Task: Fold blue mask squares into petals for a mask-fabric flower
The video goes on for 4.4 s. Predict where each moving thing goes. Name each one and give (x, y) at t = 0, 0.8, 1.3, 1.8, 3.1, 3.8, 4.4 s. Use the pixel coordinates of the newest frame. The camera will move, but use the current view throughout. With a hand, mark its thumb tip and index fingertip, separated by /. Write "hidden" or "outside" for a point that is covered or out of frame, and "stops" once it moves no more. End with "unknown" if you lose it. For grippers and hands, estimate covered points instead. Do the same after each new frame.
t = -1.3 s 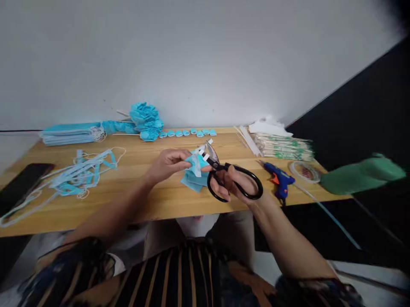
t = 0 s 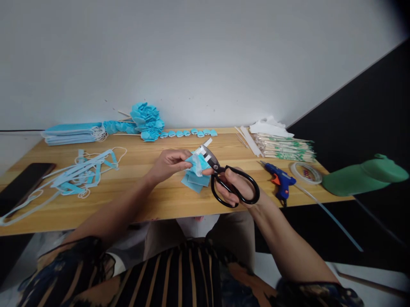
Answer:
black-handled scissors: (224, 173) (257, 154) (225, 153) (221, 155) (227, 154) (220, 149) (220, 149)
curled strip of white tape: (207, 144) (203, 149) (207, 151) (206, 152) (198, 142) (198, 146) (199, 146)
left hand: (193, 166)/(187, 168) (194, 164)/(188, 168) (199, 170)/(196, 171) (201, 170)/(197, 172) (193, 156)/(188, 162) (195, 160)/(191, 165) (196, 160)/(191, 166)
right hand: (224, 169)/(200, 173) (257, 176)/(220, 151) (210, 157)/(211, 146) (212, 158)/(211, 143) (213, 165)/(217, 144) (210, 159)/(213, 143) (213, 158)/(212, 141)

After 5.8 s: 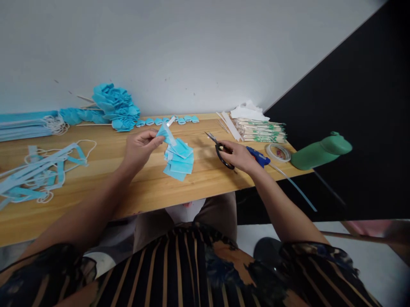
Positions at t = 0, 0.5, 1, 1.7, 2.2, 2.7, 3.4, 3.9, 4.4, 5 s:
black-handled scissors: (220, 148) (219, 151) (220, 148) (213, 147) (200, 161) (197, 161) (195, 163) (206, 153) (212, 151) (212, 151)
folded blue mask square: (167, 135) (167, 136) (167, 138) (170, 136) (187, 129) (166, 135) (163, 130) (178, 132) (177, 132) (167, 126)
curled strip of white tape: (171, 122) (171, 123) (173, 125) (176, 124) (196, 120) (176, 126) (173, 123) (183, 127) stops
left hand: (166, 137)/(159, 143) (166, 136)/(160, 143) (166, 139)/(162, 144) (170, 138)/(166, 144) (187, 132)/(182, 139) (168, 140)/(163, 148) (164, 131)/(162, 141) (178, 133)/(174, 141) (178, 133)/(173, 143) (169, 128)/(171, 135)
right hand: (216, 152)/(214, 146) (216, 143)/(213, 152) (224, 147)/(220, 149) (209, 151)/(208, 144) (210, 155)/(204, 142) (193, 153)/(193, 154) (187, 187)/(183, 180) (212, 158)/(207, 145) (236, 150)/(238, 144) (209, 121)/(201, 125)

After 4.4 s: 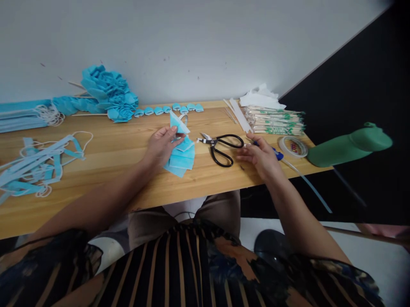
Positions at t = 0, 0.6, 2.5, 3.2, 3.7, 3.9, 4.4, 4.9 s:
folded blue mask square: (177, 124) (165, 117) (187, 135) (146, 121) (158, 131) (157, 130) stops
curled strip of white tape: (183, 118) (182, 119) (213, 126) stops
left hand: (179, 125)/(174, 136) (167, 119)/(170, 127) (187, 137)/(181, 141) (149, 122)/(148, 129) (158, 130)/(154, 143) (157, 130)/(153, 142) (154, 128)/(152, 141) (160, 132)/(155, 143)
right hand: (244, 144)/(247, 137) (215, 110)/(206, 114) (229, 154)/(230, 140) (182, 161)/(179, 144) (168, 112)/(161, 120) (170, 121)/(165, 122) (169, 151)/(161, 148) (169, 152)/(156, 145)

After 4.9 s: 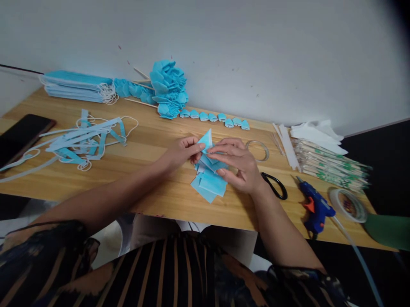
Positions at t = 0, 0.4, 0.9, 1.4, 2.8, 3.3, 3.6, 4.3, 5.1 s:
left hand: (212, 146)/(198, 153) (211, 146)/(199, 154) (210, 146)/(201, 154) (213, 150)/(204, 158) (214, 152)/(206, 161) (214, 148)/(206, 161) (214, 148)/(204, 159) (213, 152)/(204, 163) (214, 153)/(204, 165)
right hand: (215, 171)/(204, 159) (216, 165)/(205, 153) (216, 165)/(205, 150) (220, 162)/(207, 149) (211, 155)/(213, 157) (213, 154)/(214, 156) (213, 156)/(212, 157) (210, 157)/(209, 160) (211, 155)/(214, 155)

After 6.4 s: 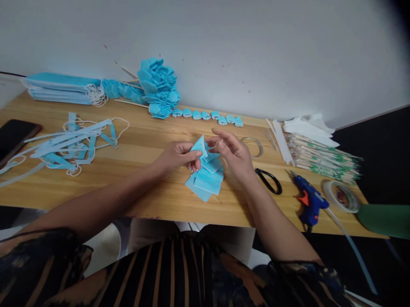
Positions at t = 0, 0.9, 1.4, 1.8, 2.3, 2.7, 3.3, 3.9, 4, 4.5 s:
folded blue mask square: (201, 148) (203, 157) (201, 155) (200, 153) (198, 151) (201, 154) (201, 158) (199, 152) stops
left hand: (206, 154)/(198, 164) (209, 163)/(199, 170) (209, 159)/(199, 165) (206, 156)/(199, 164) (205, 151)/(198, 159) (208, 158)/(199, 165) (212, 164)/(200, 169) (207, 153)/(198, 164) (207, 154)/(198, 164) (204, 148)/(197, 151)
right hand: (215, 144)/(209, 132) (208, 150)/(207, 132) (210, 152)/(203, 140) (210, 158)/(205, 132) (212, 155)/(207, 127) (210, 146)/(202, 132) (203, 150)/(204, 154) (202, 153)/(199, 143) stops

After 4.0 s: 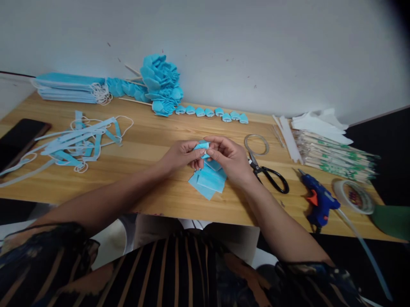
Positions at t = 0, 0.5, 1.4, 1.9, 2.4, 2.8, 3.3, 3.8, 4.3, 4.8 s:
folded blue mask square: (202, 149) (204, 150) (204, 152) (204, 146) (204, 146) (204, 145) (203, 145) (203, 147) (198, 141) (198, 143)
left hand: (210, 152)/(202, 161) (207, 145)/(200, 149) (208, 145)/(199, 151) (210, 155)/(203, 156) (209, 153)/(202, 154) (209, 152)/(202, 154) (208, 152)/(200, 155) (212, 147)/(200, 150) (203, 137)/(195, 144) (206, 139)/(197, 145)
right hand: (205, 151)/(202, 140) (205, 150)/(202, 139) (204, 150)/(203, 138) (208, 146)/(208, 133) (207, 145)/(209, 132) (208, 144)/(208, 134) (206, 147)/(206, 136) (204, 148)/(206, 133) (207, 147)/(206, 144) (203, 153)/(200, 148)

